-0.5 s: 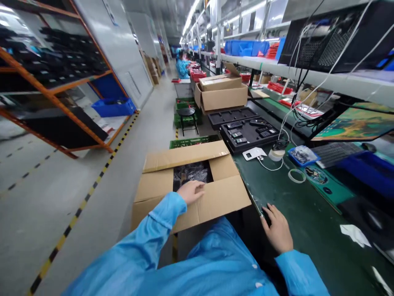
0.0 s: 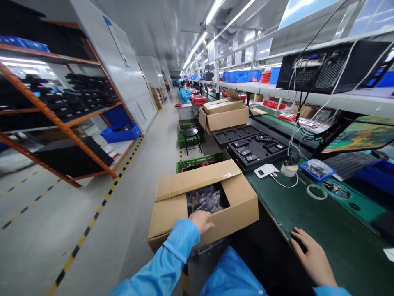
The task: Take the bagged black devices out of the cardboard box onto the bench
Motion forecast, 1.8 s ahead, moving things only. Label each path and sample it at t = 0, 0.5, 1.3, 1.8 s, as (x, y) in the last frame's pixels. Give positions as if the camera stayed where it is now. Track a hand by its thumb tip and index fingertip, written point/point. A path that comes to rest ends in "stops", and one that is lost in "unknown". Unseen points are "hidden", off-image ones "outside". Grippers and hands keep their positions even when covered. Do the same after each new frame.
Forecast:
brown cardboard box: (204, 201) (197, 206) (191, 225) (196, 221)
left hand: (211, 225)/(210, 220) (198, 232)/(198, 230) (181, 208)/(176, 192) (176, 187)/(174, 188)
right hand: (289, 235)/(287, 231) (252, 214)/(250, 206) (239, 217)/(235, 208) (240, 214)/(235, 206)

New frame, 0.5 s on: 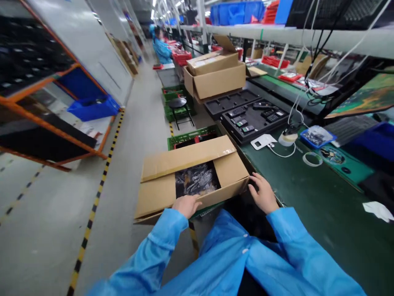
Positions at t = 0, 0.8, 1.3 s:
brown cardboard box: (194, 181) (190, 198) (195, 193)
left hand: (198, 202)/(198, 199) (179, 183)/(171, 169) (170, 164)/(168, 165)
right hand: (248, 183)/(245, 176) (236, 186)/(231, 178) (236, 183)/(231, 176)

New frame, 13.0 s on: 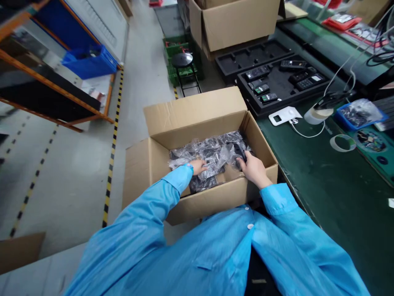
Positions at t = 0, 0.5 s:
black device in clear bag: (238, 154) (245, 148)
black device in clear bag: (209, 166) (208, 143)
left hand: (207, 173)/(205, 169) (208, 151)/(210, 147)
right hand: (237, 159)/(239, 156) (246, 146)/(243, 146)

